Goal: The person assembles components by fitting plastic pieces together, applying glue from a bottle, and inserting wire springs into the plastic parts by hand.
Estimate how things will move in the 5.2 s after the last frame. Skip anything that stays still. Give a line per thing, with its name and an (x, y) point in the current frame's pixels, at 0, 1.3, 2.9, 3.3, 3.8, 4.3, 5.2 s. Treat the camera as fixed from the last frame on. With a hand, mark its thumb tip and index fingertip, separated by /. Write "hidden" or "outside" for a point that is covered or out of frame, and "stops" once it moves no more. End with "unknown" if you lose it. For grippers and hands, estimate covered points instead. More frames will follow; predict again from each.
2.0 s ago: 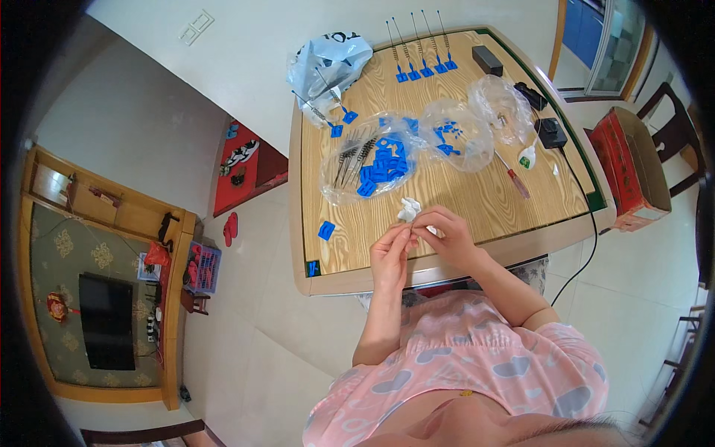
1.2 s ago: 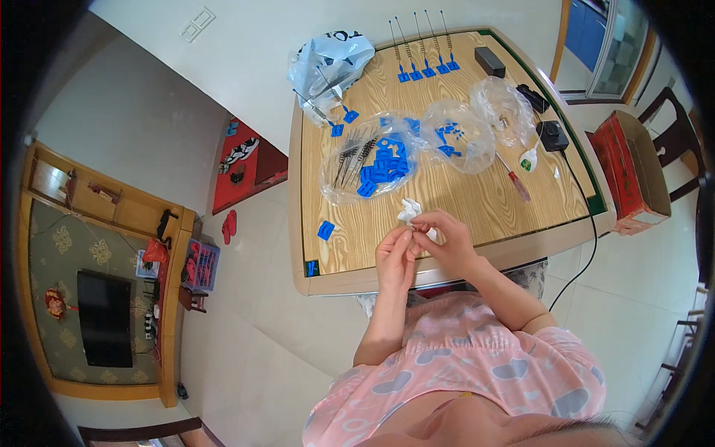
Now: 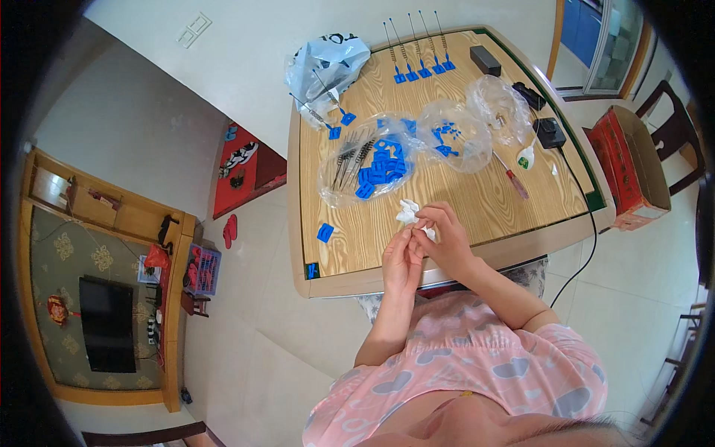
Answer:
left hand: (406, 233)/(412, 225) (408, 235)/(410, 226) (411, 239)/(413, 229) (414, 240)/(415, 230) (415, 243)/(415, 234) (416, 242)/(420, 238) (417, 240)/(423, 234)

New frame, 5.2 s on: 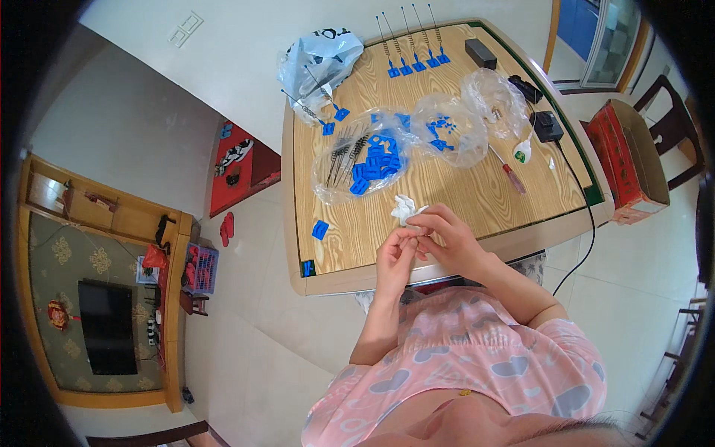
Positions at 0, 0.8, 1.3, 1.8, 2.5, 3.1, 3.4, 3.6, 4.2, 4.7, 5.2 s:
left hand: (414, 237)/(420, 232) (412, 237)/(417, 233) (412, 240)/(417, 236) (400, 233)/(406, 225) (409, 236)/(413, 227) (411, 236)/(413, 227) (410, 238)/(409, 218) (400, 236)/(399, 214) (402, 238)/(403, 219) (387, 230)/(393, 233) (414, 228)/(413, 223)
right hand: (421, 240)/(411, 222) (423, 235)/(414, 219) (422, 238)/(412, 224) (425, 232)/(421, 217) (418, 233)/(414, 218) (418, 230)/(415, 215) (420, 227)/(425, 210) (416, 227)/(421, 210) (412, 224)/(412, 210) (420, 222)/(423, 207) (425, 232)/(428, 224)

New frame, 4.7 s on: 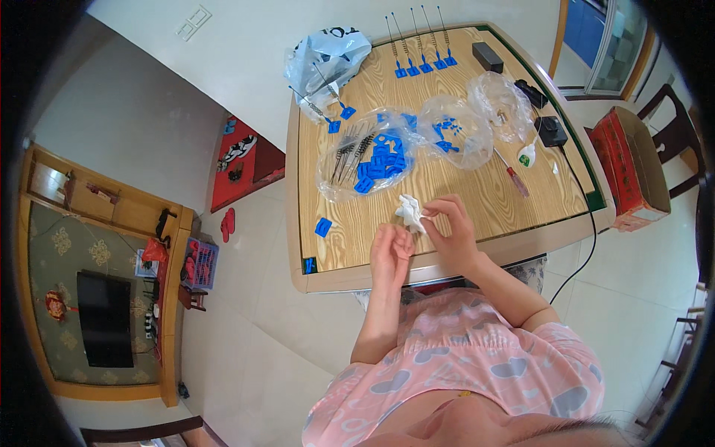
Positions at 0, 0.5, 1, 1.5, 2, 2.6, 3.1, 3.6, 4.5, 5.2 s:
crumpled white tissue: (411, 213) (410, 215) (376, 217) stops
blue slotted plastic piece: hidden hidden hidden (378, 181) (414, 215) (425, 216) (433, 216) stops
blue plastic plate with round hole: hidden hidden hidden hidden hidden hidden (400, 162) (457, 180) (455, 179) (401, 212)
left hand: (390, 229)/(397, 232) (417, 228)/(416, 223) (366, 187)/(359, 186) (388, 185)/(382, 179) (420, 212)/(416, 205) (437, 217)/(438, 205) (438, 212)/(429, 194) (371, 172)/(365, 164) (406, 163)/(403, 153) (385, 213)/(406, 203)
right hand: (424, 222)/(428, 207) (428, 233)/(430, 225) (447, 204)/(443, 197) (446, 208)/(442, 198) (408, 172)/(402, 169) (391, 136)/(394, 134) (402, 154)/(398, 149) (460, 182)/(459, 174) (458, 182)/(460, 176) (448, 201)/(445, 194)

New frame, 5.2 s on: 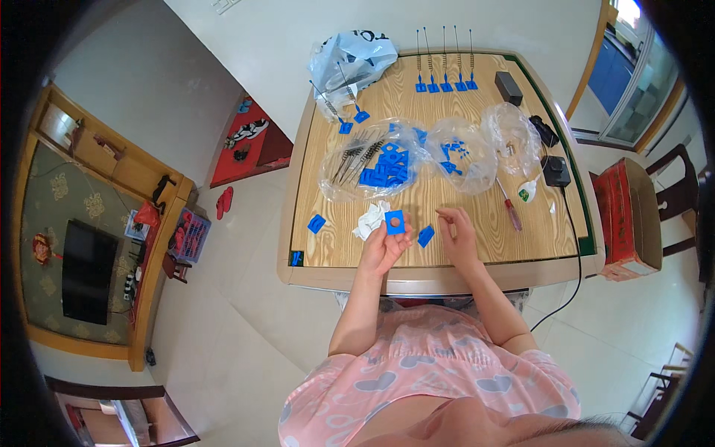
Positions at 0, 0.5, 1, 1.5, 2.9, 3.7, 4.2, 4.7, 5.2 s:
blue slotted plastic piece: (426, 236) (424, 236) (436, 219) stops
white glue bottle with green label: (527, 191) (527, 191) (527, 191) (527, 191) (501, 215) (477, 212) stops
right hand: (442, 220)/(440, 213) (431, 234)/(429, 223) (443, 221)/(445, 214) (460, 219)/(461, 210) (494, 224)/(496, 213) (480, 216)/(475, 211) stops

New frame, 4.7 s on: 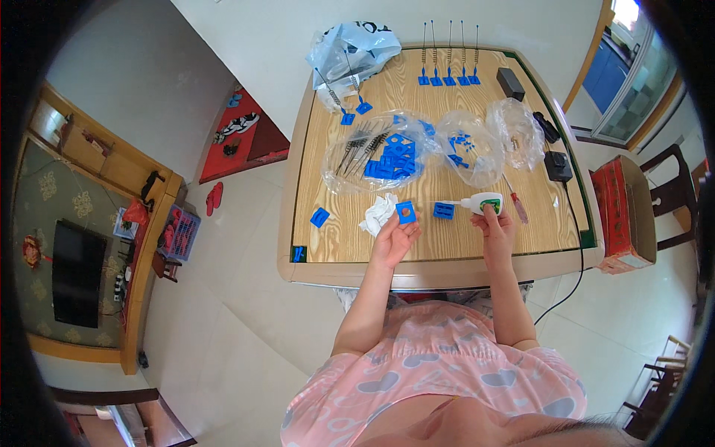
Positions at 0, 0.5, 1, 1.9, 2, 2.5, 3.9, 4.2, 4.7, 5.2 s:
right hand: (487, 206)/(482, 202) (488, 206)/(483, 201) (488, 206)/(482, 202) (487, 206)/(483, 200) (488, 206)/(483, 200) (490, 207)/(485, 201) (488, 207)/(483, 202) (494, 206)/(488, 201) (497, 208)/(491, 204) (502, 208)/(497, 204)

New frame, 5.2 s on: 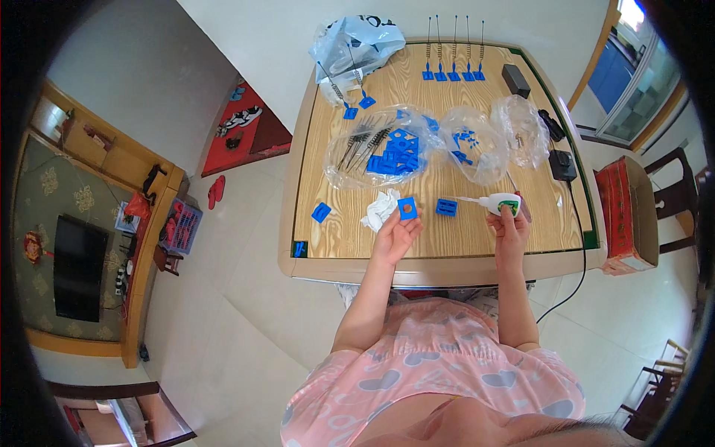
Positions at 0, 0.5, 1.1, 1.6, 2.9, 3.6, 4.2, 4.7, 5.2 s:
blue plastic plate with round hole: (407, 208) (407, 208) (407, 208) (407, 207) (408, 208) (458, 236) (481, 225) stops
white glue bottle with green label: (500, 203) (493, 213) (491, 211) (500, 214) (549, 200) stops
left hand: (394, 213)/(406, 203) (394, 213)/(405, 204) (394, 212)/(406, 203) (394, 212)/(406, 202) (393, 215)/(407, 206) (443, 237)/(459, 234) (442, 236)/(451, 228) (439, 215)/(439, 197) (428, 217)/(432, 203)
right hand: (506, 206)/(501, 202) (497, 216)/(492, 211) (495, 214)/(490, 210) (505, 216)/(500, 210) (542, 203)/(553, 195) (458, 231)/(436, 230) (494, 222)/(470, 217) (495, 224)/(482, 218) (495, 223)/(483, 216)

